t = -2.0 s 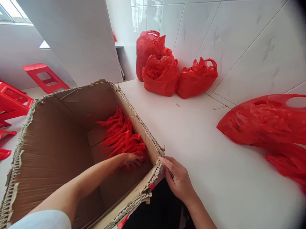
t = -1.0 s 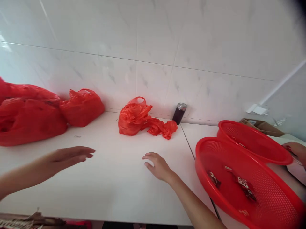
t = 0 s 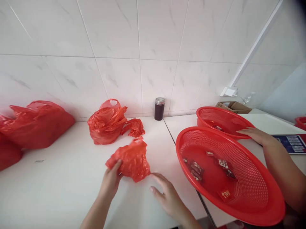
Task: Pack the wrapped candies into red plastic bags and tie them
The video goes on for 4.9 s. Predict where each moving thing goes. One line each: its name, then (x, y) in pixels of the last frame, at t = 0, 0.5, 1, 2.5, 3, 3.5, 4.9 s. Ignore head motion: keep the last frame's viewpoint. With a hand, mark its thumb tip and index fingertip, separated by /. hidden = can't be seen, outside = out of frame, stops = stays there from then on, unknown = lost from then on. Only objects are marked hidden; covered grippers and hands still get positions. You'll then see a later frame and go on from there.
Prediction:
red plastic bag: (131, 160) (117, 171) (115, 219) (126, 190) (132, 199) (141, 198) (142, 196)
handful of wrapped candies: (196, 170) (196, 170) (196, 170) (196, 170) (184, 152) (191, 146) (155, 194)
left hand: (123, 160)/(125, 161) (107, 184)/(109, 177) (78, 198)/(72, 204) (111, 201)/(104, 192) (118, 208)/(112, 194) (125, 206)/(119, 189) (118, 208)/(116, 201)
right hand: (152, 189)/(148, 175) (130, 184)/(121, 177) (145, 199)/(144, 205) (198, 192)/(195, 187) (183, 159)/(184, 144) (190, 148)/(188, 144) (215, 173)/(207, 149)

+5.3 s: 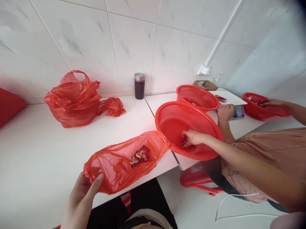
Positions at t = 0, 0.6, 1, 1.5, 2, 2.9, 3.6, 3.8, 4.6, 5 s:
red plastic bag: (125, 162) (119, 169) (117, 174) (116, 173) (107, 163) (77, 140) (54, 166) (18, 172) (93, 151) (95, 155)
handful of wrapped candies: (140, 156) (138, 163) (127, 167) (128, 165) hidden hidden hidden hidden hidden hidden
handful of wrapped candies: (167, 146) (126, 155) (101, 176) (94, 177) hidden hidden hidden hidden hidden hidden
left hand: (104, 171)/(102, 164) (99, 175)/(101, 167) (92, 178)/(96, 170) (86, 191)/(89, 181) unknown

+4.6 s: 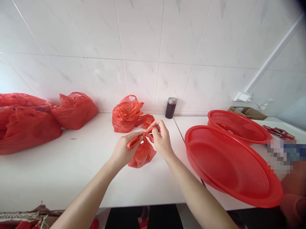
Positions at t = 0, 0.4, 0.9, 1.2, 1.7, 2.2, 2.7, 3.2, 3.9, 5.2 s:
red plastic bag: (142, 151) (136, 156) (137, 159) (138, 156) (139, 157) (139, 157) (139, 157) (139, 157) (132, 161) (125, 159)
left hand: (141, 137)/(146, 134) (118, 149)/(123, 152) (123, 152)/(126, 153) (122, 155)/(126, 150) (125, 153)/(125, 153) (128, 152)/(125, 153) (124, 154)/(125, 152) (123, 153)/(125, 151) (110, 151)/(110, 163) (121, 140)/(123, 145)
right hand: (153, 129)/(151, 128) (158, 134)/(163, 132) (144, 151)/(144, 153) (145, 148)/(146, 148) (145, 149)/(145, 149) (145, 149)/(146, 149) (146, 149)/(146, 149) (146, 150)/(146, 149) (149, 141)/(150, 144) (141, 145)/(141, 144)

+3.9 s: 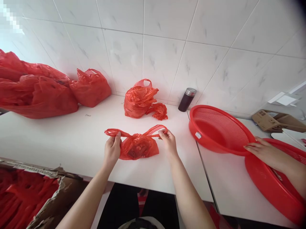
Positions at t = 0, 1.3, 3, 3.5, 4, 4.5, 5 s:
red plastic bag: (139, 146) (133, 143) (42, 131) (56, 126) (56, 126) (56, 126) hidden
red plastic bag: (160, 111) (160, 111) (160, 111) (160, 111) (162, 113) (158, 146) (174, 154)
twisted red plastic bag: hidden hidden hidden hidden (159, 107) (165, 134) (160, 129)
red plastic basket: (281, 181) (281, 181) (281, 181) (239, 163) (218, 153) (218, 135) (218, 135)
handful of wrapped candies: hidden (204, 167) hidden hidden (198, 141) (195, 133) (195, 133)
handful of wrapped candies: hidden (231, 188) hidden hidden (222, 155) (219, 144) (219, 144)
orange-red wrapped candy: hidden (214, 200) hidden hidden (202, 163) (202, 148) (202, 148)
left hand: (120, 133)/(119, 144) (134, 125)/(135, 130) (20, 121)/(28, 122) (116, 119)/(119, 116) (164, 119)/(162, 115) (146, 156)/(155, 153) (153, 141)/(162, 135)
right hand: (160, 131)/(161, 134) (151, 133)/(151, 132) (118, 159)/(118, 160) unknown

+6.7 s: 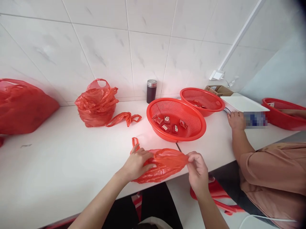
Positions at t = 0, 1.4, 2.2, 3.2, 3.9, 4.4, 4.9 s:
red plastic bag: (160, 165) (145, 162) hidden (137, 157) (138, 155) (138, 156) (136, 160)
handful of wrapped candies: (163, 122) (160, 117) (165, 108) (151, 147) (144, 151) (145, 150) (146, 154)
handful of wrapped candies: (179, 126) (179, 126) (179, 126) (179, 126) (179, 126) (175, 131) (147, 144)
left hand: (153, 163)/(154, 162) (123, 158)/(115, 140) unknown
right hand: (187, 161)/(190, 162) (159, 123)/(156, 111) (160, 112)/(159, 109) (153, 143)/(150, 143) (166, 121)/(163, 115) (171, 132)/(173, 129) (142, 149)/(146, 144)

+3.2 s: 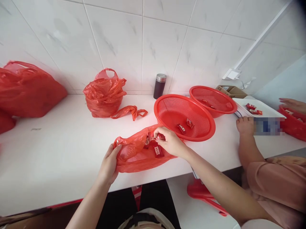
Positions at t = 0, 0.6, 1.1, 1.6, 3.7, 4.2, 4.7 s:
red plastic bag: (141, 151) (143, 150) (143, 151) (140, 154) hidden hidden (106, 184)
handful of wrapped candies: (155, 143) (149, 146) (150, 145) (151, 150) hidden hidden (115, 181)
handful of wrapped candies: (185, 126) (185, 126) (181, 130) (154, 140) hidden hidden hidden
orange-red wrapped candy: (180, 134) (180, 134) (180, 134) (180, 134) (180, 134) (173, 132) (98, 182)
left hand: (124, 143)/(122, 144) (122, 144)/(119, 141) (115, 156)/(110, 149) (113, 153)/(116, 152) unknown
right hand: (159, 140)/(156, 139) (174, 119)/(171, 111) (177, 130)/(179, 127) (149, 145)/(153, 139) (182, 136)/(176, 131) (168, 130)/(166, 128) (118, 169)/(102, 162)

